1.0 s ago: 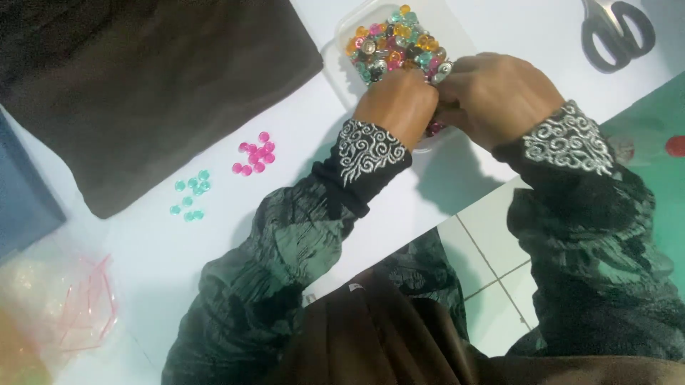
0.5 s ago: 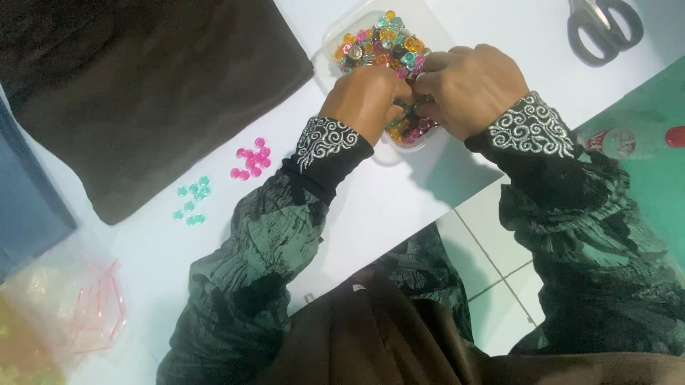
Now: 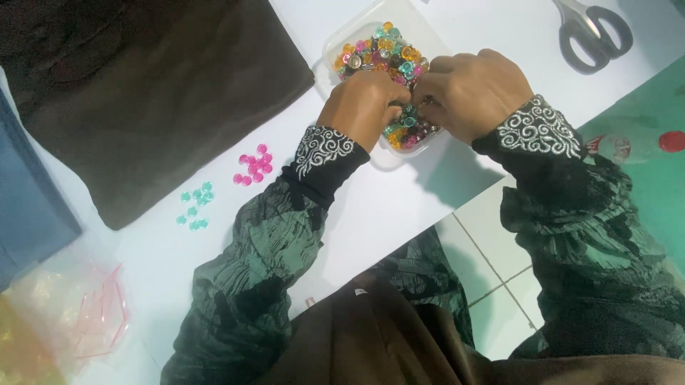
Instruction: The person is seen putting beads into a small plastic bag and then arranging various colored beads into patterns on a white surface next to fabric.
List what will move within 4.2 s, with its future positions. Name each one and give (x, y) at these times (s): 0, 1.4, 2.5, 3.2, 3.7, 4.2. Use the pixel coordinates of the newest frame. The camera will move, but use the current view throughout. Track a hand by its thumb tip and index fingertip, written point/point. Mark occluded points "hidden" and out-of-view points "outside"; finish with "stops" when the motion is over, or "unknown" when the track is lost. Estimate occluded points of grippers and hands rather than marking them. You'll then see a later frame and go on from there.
teal bead: hidden (272, 170) (172, 200) (181, 204) (180, 206) (169, 217)
teal bead: hidden (176, 211) (149, 219) (149, 219) hidden hidden
left hand: (399, 108)/(397, 117) (180, 218)/(179, 208) (176, 242)/(145, 209) (174, 239)/(143, 209) (177, 241)/(142, 208) (179, 244)/(140, 206)
right hand: (420, 106)/(422, 103) (272, 178)/(261, 168) (186, 208)/(178, 202) (189, 205)/(184, 205) (180, 211)/(172, 208) (170, 222)/(160, 216)

